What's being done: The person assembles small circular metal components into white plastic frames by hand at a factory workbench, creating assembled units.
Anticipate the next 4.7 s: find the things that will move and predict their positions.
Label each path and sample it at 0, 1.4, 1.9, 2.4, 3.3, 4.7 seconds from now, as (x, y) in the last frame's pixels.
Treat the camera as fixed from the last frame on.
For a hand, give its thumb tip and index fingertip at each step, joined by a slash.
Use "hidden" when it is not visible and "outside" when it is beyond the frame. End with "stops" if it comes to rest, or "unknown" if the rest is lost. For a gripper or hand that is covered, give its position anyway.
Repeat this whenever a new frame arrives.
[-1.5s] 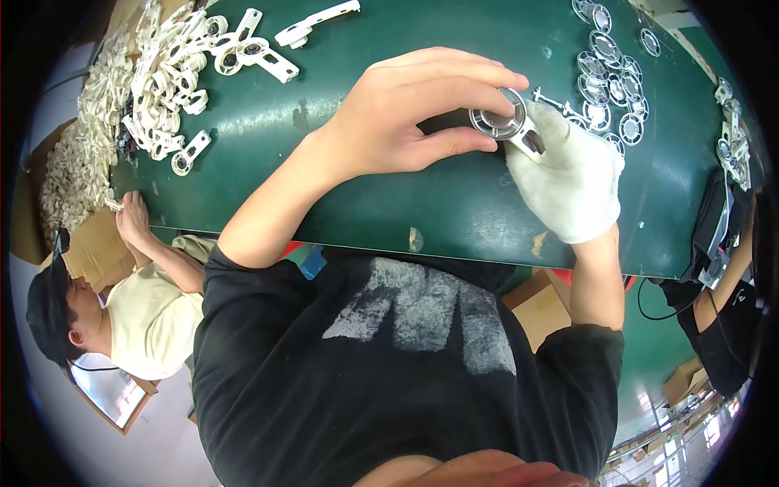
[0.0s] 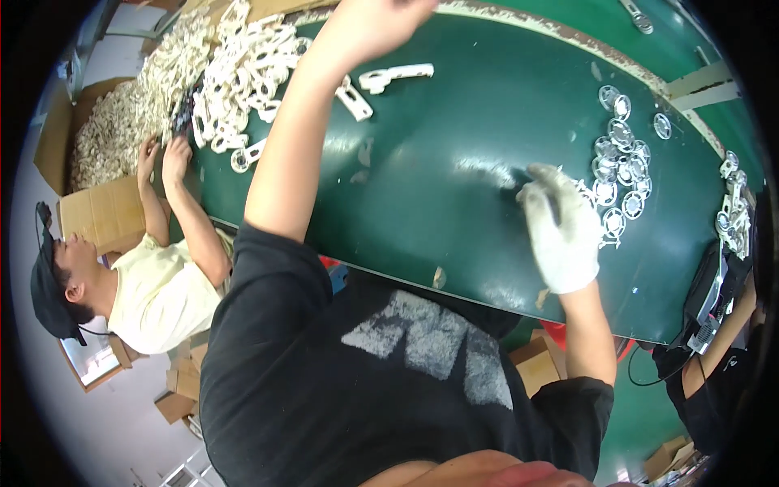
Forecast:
white plastic frame: (396, 77) (579, 170) (543, 203) (540, 202) (512, 91) hidden
round metal grille cap: hidden (511, 178) (524, 192) (525, 190) (485, 72) hidden
white plastic frame: (352, 99) (352, 99) (352, 99) (352, 99) (352, 99) (491, 180)
left hand: (428, 4)/outside (494, 194)/(508, 170) (503, 201)/(534, 171) (506, 208)/(513, 182) (497, 60)/(498, 75) (603, 103)/(630, 99)
right hand: (530, 192)/(536, 168) (566, 177)/(582, 156) (532, 198)/(536, 181) (522, 207)/(529, 182) (522, 199)/(532, 168) (488, 196)/(509, 160)

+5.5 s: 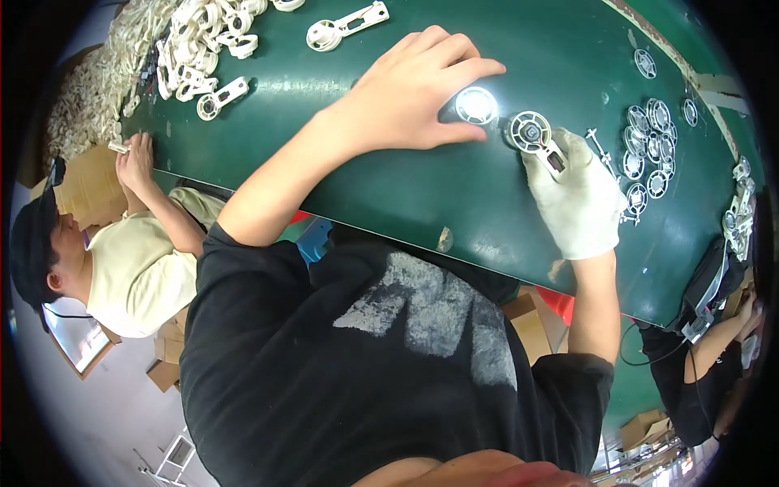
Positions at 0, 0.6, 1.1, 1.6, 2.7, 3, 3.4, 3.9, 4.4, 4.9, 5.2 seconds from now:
white plastic frame: (538, 141) (541, 154) (541, 186) (549, 151) hidden hidden hidden hidden hidden hidden hidden
round metal grille cap: (476, 106) (526, 136) (533, 184) (536, 132) hidden hidden hidden hidden hidden hidden hidden
white plastic frame: (346, 27) (346, 27) (346, 27) (346, 27) (615, 129) (599, 126) (553, 149) (561, 161) (555, 165) (544, 166) (538, 167)
round metal grille cap: (645, 63) (645, 63) (645, 63) (645, 63) (645, 63) (624, 51) (491, 58) (543, 137) (540, 147) (536, 163) (533, 173)
left hand: (474, 122)/(494, 73) (519, 169)/(533, 115) (524, 211)/(551, 155) (541, 108)/(545, 102) (630, 44)/(631, 33) (612, 59)/(627, 42) (494, 66)/(503, 34) (532, 167)/(558, 113) (526, 169)/(561, 128) (528, 188)/(582, 168) (544, 194)/(573, 162)
right hand: (529, 149)/(551, 132) (523, 165)/(544, 132) (513, 193)/(513, 177) (522, 168)/(529, 142) (592, 121)/(608, 115) (587, 137)/(601, 118) (552, 165)/(559, 143) (552, 171)/(556, 149) (544, 173)/(547, 155) (524, 183)/(533, 171) (510, 182)/(518, 157)

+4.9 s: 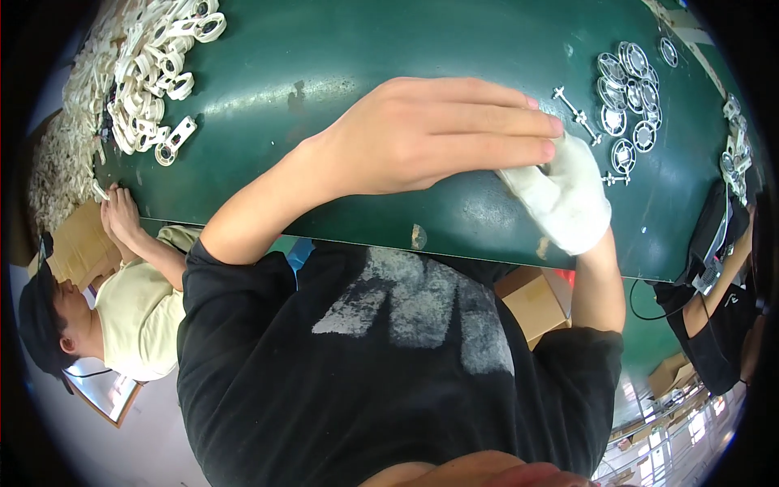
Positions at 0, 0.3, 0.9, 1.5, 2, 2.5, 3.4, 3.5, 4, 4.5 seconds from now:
white plastic frame: hidden hidden hidden (472, 133) (506, 57) (500, 73) (490, 96) (474, 90) (475, 99) (465, 110)
round metal grille cap: hidden hidden hidden hidden hidden hidden (390, 53) (411, 61) (441, 84) (442, 90)
left hand: (488, 165)/(543, 134) (507, 168)/(534, 127) outside (427, 160)/(464, 179) (468, 48)/(556, 49) (618, 85)/(601, 39) (393, 82)/(408, 28) (413, 88)/(418, 29) (449, 126)/(440, 59) (440, 135)/(447, 65)
right hand: (485, 159)/(497, 141) (469, 160)/(474, 130) (494, 135)/(493, 105) (482, 147)/(459, 105) (515, 89)/(512, 79) (489, 102)/(502, 86) (489, 113)/(497, 83) (476, 110)/(488, 79) (452, 123)/(468, 81) (445, 131)/(449, 106)

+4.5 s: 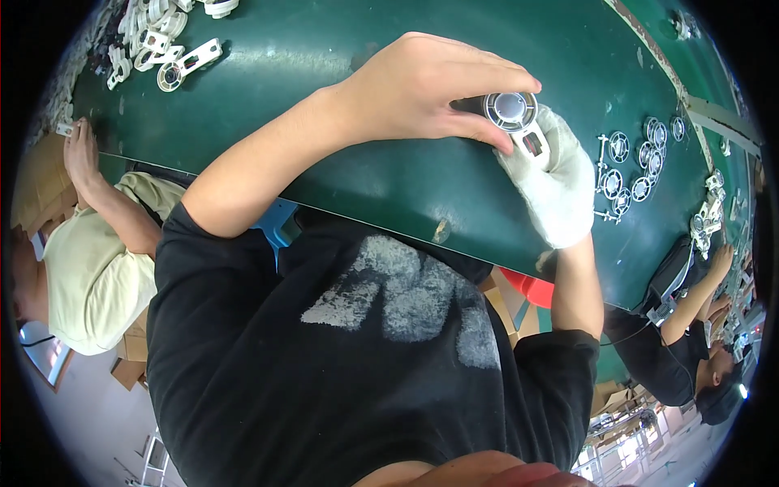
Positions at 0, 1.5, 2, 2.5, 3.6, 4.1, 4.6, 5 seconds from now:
white plastic frame: hidden hidden (540, 18) (700, 147) (557, 148) (535, 130) (550, 134) hidden
round metal grille cap: (618, 147) (618, 147) (618, 147) (614, 144) (551, 131) (531, 133) (537, 120) hidden
left hand: (497, 146)/(532, 91) outside (538, 6)/outside (603, 146)/(625, 142) (526, 149)/(572, 112) (540, 165)/(571, 121) (545, 121)/(543, 101) unknown
right hand: (499, 143)/(501, 121) (518, 128)/(516, 103) (530, 110)/(589, 73) (684, 130)/(680, 124) (544, 150)/(536, 148) (521, 139)/(507, 152) (539, 137)/(529, 138) (572, 102)/(566, 79)

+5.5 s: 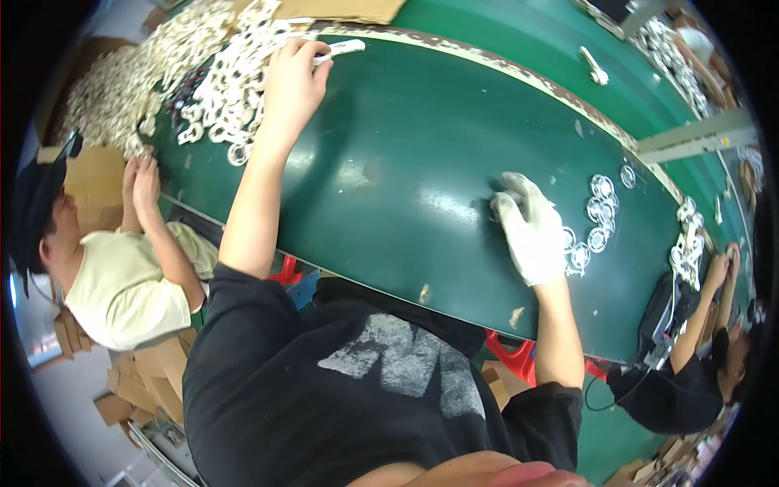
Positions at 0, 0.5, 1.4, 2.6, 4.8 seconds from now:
white plastic frame: (331, 51) (662, 173) (506, 196) (490, 225) hidden
round metal grille cap: (568, 239) (568, 239) (568, 239) (483, 235) hidden
left hand: (330, 63)/(327, 52) (561, 226)/(587, 201) (446, 190)/(467, 143) (486, 262)/(517, 203) (554, 235)/(597, 200)
right hand: (499, 200)/(507, 176) (651, 174)/(634, 184) (505, 205)/(517, 196) (463, 240)/(460, 240) (650, 203)/(634, 194)

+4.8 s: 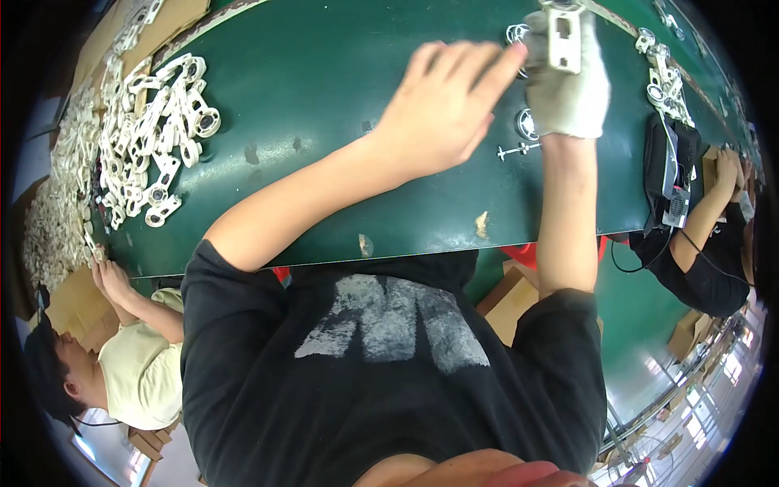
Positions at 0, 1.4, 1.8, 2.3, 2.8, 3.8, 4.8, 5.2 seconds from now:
white plastic frame: (564, 34) (412, 115) (409, 129) (398, 86) (387, 48) hidden hidden hidden
round metal grille cap: (528, 124) (332, 106) (376, 120) (362, 73) (349, 32) hidden hidden hidden
white plastic frame: hidden hidden hidden hidden hidden (556, 11) (418, 85) (420, 99)
left hand: (485, 115)/(515, 52) (373, 133)/(353, 74) (392, 151)/(385, 99) (394, 173)/(402, 119) (372, 13)/(372, 31) (479, 26)/outside (335, 122)/(346, 74) (360, 132)/(348, 80)
right hand: (588, 31)/(559, 25) (410, 128)/(408, 108) (408, 146)/(409, 127) (386, 158)/(388, 156) (399, 110)/(394, 99) (526, 26)/(519, 30) (412, 98)/(419, 75) (409, 110)/(424, 91)

